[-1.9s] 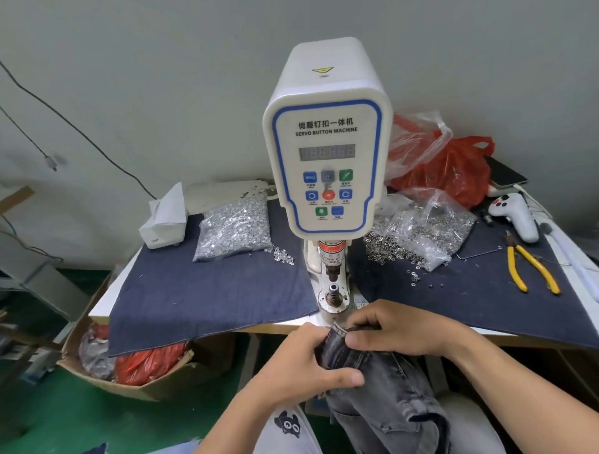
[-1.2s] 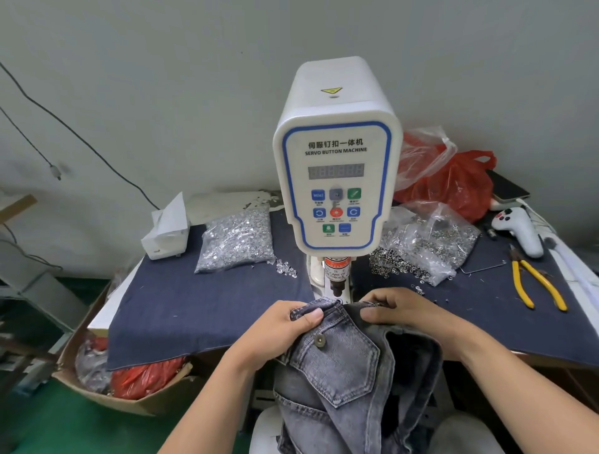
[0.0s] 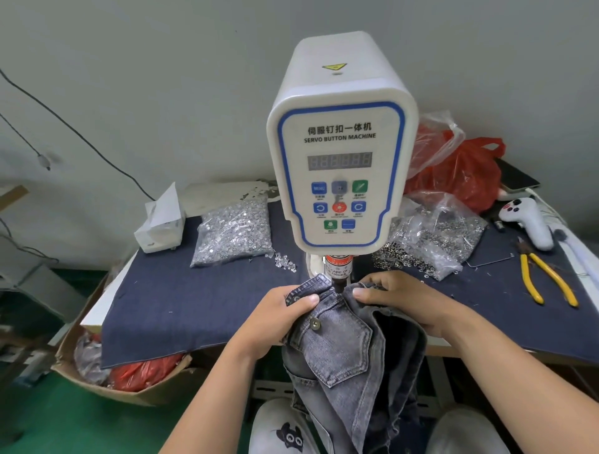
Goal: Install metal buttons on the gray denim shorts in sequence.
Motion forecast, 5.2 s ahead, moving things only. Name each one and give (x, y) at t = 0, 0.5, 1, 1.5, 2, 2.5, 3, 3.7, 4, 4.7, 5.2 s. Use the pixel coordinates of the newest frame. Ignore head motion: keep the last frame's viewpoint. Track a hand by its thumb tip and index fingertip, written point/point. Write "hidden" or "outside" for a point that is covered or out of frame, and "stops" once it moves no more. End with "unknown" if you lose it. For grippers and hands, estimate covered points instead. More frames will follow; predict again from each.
left hand: (317, 294)/(323, 303) (319, 295)/(325, 301) (323, 300)/(319, 288) (321, 300)/(318, 298) (322, 298)/(320, 295) (323, 301)/(317, 298) (324, 297)/(321, 296) (323, 302)/(315, 298) (323, 302)/(316, 299) (321, 301)/(316, 298) (325, 295)/(321, 290)
right hand: (352, 292)/(354, 298) (357, 294)/(353, 298) (353, 287)/(345, 276) (345, 291)/(348, 294) (352, 296)/(351, 295) (356, 298)/(352, 296) (352, 302)/(353, 298) (355, 300)/(353, 296) (355, 300)/(353, 296) (356, 299)/(352, 296) (353, 287)/(348, 283)

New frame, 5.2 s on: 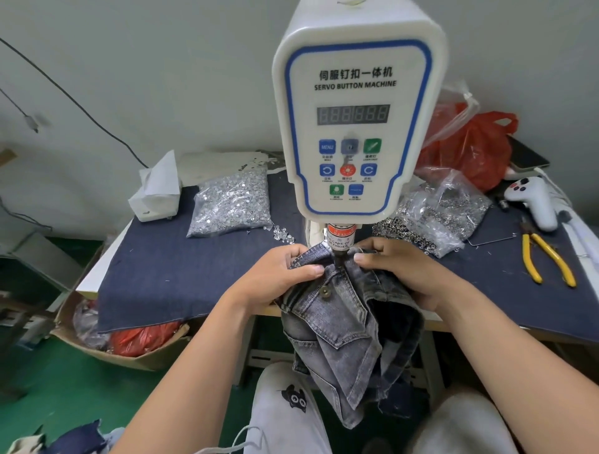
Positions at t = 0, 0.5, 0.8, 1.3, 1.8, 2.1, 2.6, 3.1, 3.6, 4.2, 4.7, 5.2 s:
gray denim shorts: (348, 330) (338, 377) (370, 372) (380, 395) (329, 388) (338, 373) (330, 387) (294, 374) (289, 337) stops
left hand: (325, 268)/(320, 263) (318, 319)/(317, 302) (324, 303)/(337, 308) (329, 347)/(342, 322) (339, 319)/(342, 311) (352, 316)/(355, 312) (366, 310)/(351, 340) (314, 276)/(291, 300) (273, 243)/(273, 243) (284, 235)/(287, 233) (280, 231)/(280, 230) (281, 236)/(282, 230)
right hand: (353, 260)/(348, 256) (344, 316)/(335, 300) (366, 321)/(340, 318) (400, 324)/(383, 308) (368, 344)/(372, 310) (363, 295)/(375, 306) (414, 241)/(413, 242) (425, 242)/(416, 243) (396, 237)/(395, 244) (371, 251)/(368, 250) (353, 259)/(352, 267) (340, 266)/(339, 271)

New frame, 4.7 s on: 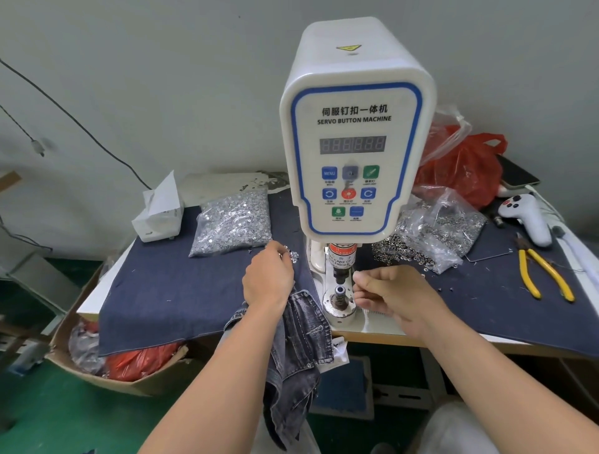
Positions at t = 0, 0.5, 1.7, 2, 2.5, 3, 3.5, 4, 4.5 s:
gray denim shorts: (295, 360) (292, 359) (333, 401) (347, 397) (349, 400) (362, 408) (370, 408) (354, 367) (359, 359)
left hand: (281, 250)/(282, 249) (282, 255)/(283, 248) (328, 285)/(335, 288) (331, 282)/(336, 280) (336, 284)/(338, 284) (345, 282)/(327, 311) (346, 336)/(358, 334) (334, 274)/(322, 303) (328, 271)/(316, 290)
right hand: (354, 277)/(353, 285) (342, 284)/(341, 288) (337, 343)/(347, 333) (349, 325)/(362, 331) (352, 327)/(368, 335) (358, 335)/(387, 344) (375, 361)/(373, 356) (364, 284)/(372, 306) (357, 275)/(393, 294)

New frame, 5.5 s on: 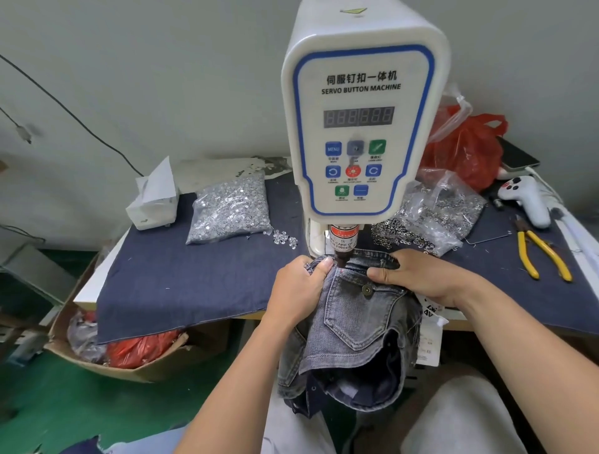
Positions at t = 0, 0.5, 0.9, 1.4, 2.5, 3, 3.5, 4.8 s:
gray denim shorts: (351, 332) (350, 332) (350, 332) (351, 333) (333, 365) (336, 377) (291, 362) (284, 341)
left hand: (324, 257)/(317, 273) (323, 256)/(314, 274) (323, 257)/(315, 275) (325, 257)/(317, 277) (315, 298)/(327, 295) (311, 314)/(323, 309) (276, 283)/(292, 293) (286, 243)/(285, 246)
right hand: (364, 270)/(364, 278) (364, 269)/(367, 276) (364, 269)/(367, 276) (364, 272)/(363, 277) (352, 306)/(359, 302) (344, 332)/(352, 313) (403, 239)/(397, 238) (398, 236)/(393, 245)

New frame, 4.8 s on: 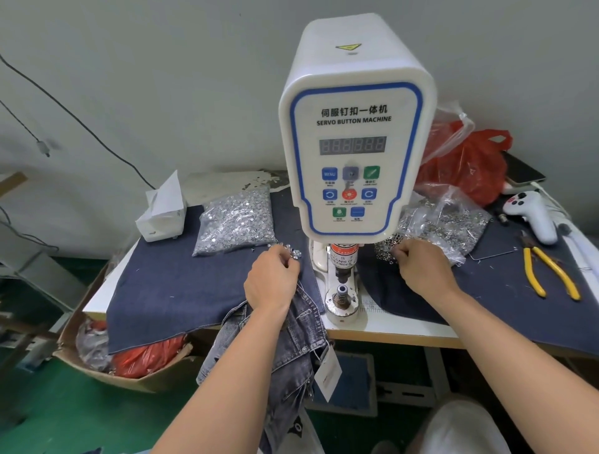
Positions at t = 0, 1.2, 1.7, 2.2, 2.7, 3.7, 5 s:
gray denim shorts: (285, 356) (283, 360) (285, 361) (283, 364) (299, 380) (305, 395) (317, 398)
left hand: (289, 257)/(289, 260) (288, 257)/(290, 259) (291, 257)/(292, 259) (298, 270)/(300, 276) (322, 289)/(325, 289) (316, 286)/(315, 293) (311, 278)/(309, 284)
right hand: (401, 251)/(396, 261) (364, 278)/(361, 281) (351, 278)/(349, 286) (344, 284)/(340, 288) (353, 287)/(348, 291) (342, 286)/(349, 290) (343, 287)/(349, 290)

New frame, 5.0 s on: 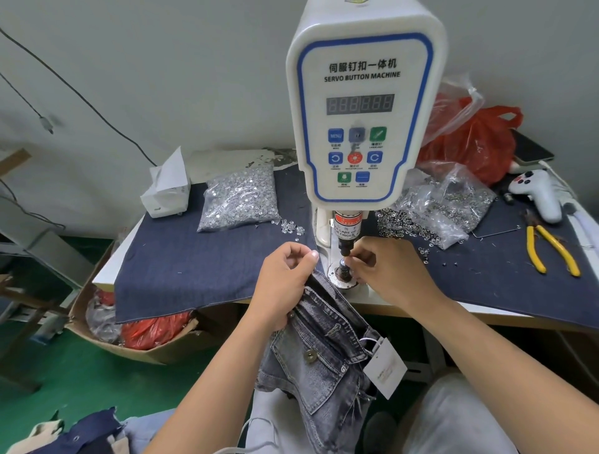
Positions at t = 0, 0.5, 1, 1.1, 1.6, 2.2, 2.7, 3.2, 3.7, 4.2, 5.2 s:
gray denim shorts: (318, 363) (317, 364) (322, 363) (326, 364) (361, 373) (404, 379) (405, 382) (394, 374) (434, 379) (341, 384) (363, 378)
left hand: (315, 251)/(312, 257) (316, 251)/(314, 257) (314, 249)/(312, 257) (313, 248)/(312, 256) (339, 271)/(344, 283) (380, 347)/(362, 325) (386, 331)/(365, 315) (363, 322)/(365, 328) (361, 346)/(368, 327) (363, 307)/(375, 309) (336, 305)/(344, 315)
right hand: (345, 261)/(351, 263) (345, 260)/(350, 260) (354, 251)/(353, 255) (350, 273)/(353, 280) (369, 300)/(354, 300) (374, 287)/(359, 291) (367, 281)/(364, 289) (363, 284)/(360, 292) (436, 305)/(409, 291) (362, 351)/(356, 297) (364, 298)/(389, 312)

